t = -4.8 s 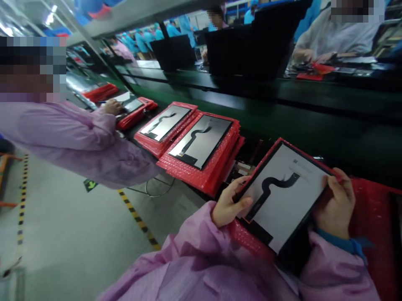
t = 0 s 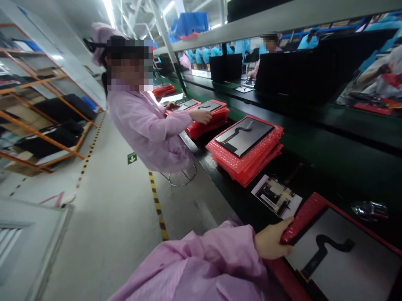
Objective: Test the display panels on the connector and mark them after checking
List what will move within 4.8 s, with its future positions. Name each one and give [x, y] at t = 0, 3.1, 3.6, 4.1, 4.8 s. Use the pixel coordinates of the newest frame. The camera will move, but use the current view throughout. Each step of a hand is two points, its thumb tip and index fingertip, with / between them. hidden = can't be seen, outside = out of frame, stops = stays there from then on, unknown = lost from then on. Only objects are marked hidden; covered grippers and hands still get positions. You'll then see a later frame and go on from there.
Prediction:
display panel with black flex cable: [244, 135] [237, 132] [220, 125] stops
red bubble-wrap sleeve: [234, 162] [223, 156] [204, 142] stops
display panel with black flex cable: [342, 263] [337, 263] [337, 263] [337, 263] [333, 253]
red bubble-wrap sleeve: [301, 224] [279, 200] [279, 200] [279, 200] [314, 297]
stack of red bubble-wrapped panels: [252, 166] [247, 155] [231, 142] stops

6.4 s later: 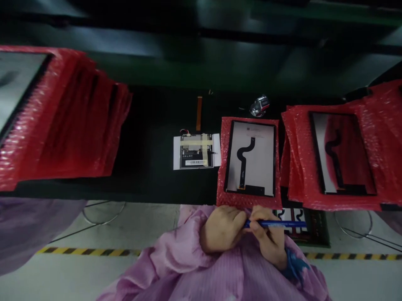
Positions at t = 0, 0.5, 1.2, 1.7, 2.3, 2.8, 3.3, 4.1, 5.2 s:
blue marker pen: [276, 224] [287, 194] [279, 196] outside outside [298, 214] [281, 209] [277, 149] [277, 149]
blue pen cap: [247, 224] [234, 184] [235, 183] [235, 187] [239, 195] [256, 215] [253, 217] hidden hidden
orange flex connector cable: [199, 114] [199, 114] [199, 114] [199, 114] [199, 114] [199, 114] [199, 114] [199, 106] [220, 136]
left hand: [253, 230]/[245, 227] [236, 188]/[234, 186] [240, 183]/[234, 185] [239, 187]/[234, 188] [243, 196]/[244, 193] [262, 223]/[262, 219] [267, 221]/[263, 195] [204, 122]/[198, 110] [221, 132]/[223, 136]
right hand: [250, 223]/[248, 227] [265, 181]/[268, 181] [254, 180]/[259, 192] [376, 173]/[379, 187] [392, 193]/[386, 211] [275, 205]/[274, 217] [258, 204]/[242, 202] [237, 163]/[248, 137] [229, 152]/[235, 159]

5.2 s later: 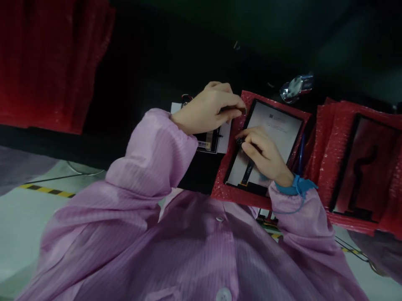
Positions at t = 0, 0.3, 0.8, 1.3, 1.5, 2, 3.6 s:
display panel with black flex cable: [266, 148] [266, 148] [266, 148] [266, 148] [266, 148] [266, 148] [270, 156]
orange flex connector cable: [235, 117] [241, 131] hidden hidden hidden hidden [219, 121]
left hand: [240, 112]/[240, 118] [237, 127]/[232, 134] [238, 132]/[230, 137] [235, 135]/[228, 141] [240, 137]/[229, 142] [239, 137]/[230, 140] [230, 181]/[236, 173]
right hand: [243, 143]/[247, 153] [249, 139]/[251, 149] [245, 139]/[248, 147] [242, 141]/[244, 147] [240, 143]/[243, 148] [238, 144]/[240, 146] [295, 195]/[303, 175]

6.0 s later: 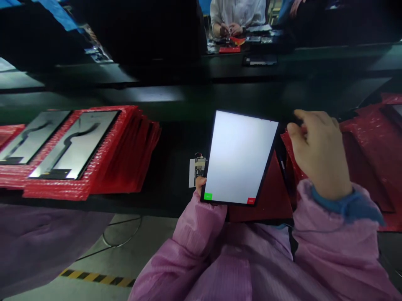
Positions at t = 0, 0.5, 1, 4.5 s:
display panel with black flex cable: [239, 158] [238, 155] [236, 152] [252, 167]

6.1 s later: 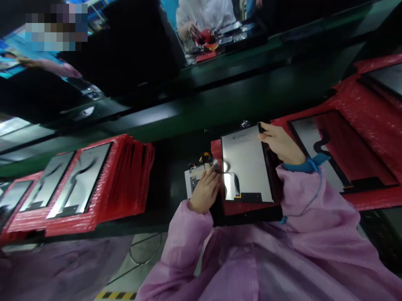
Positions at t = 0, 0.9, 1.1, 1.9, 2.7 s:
left hand: [218, 182]/[223, 174] [214, 157]/[213, 147] [212, 157]/[214, 148] [209, 165]/[212, 167] [212, 165]/[214, 169]

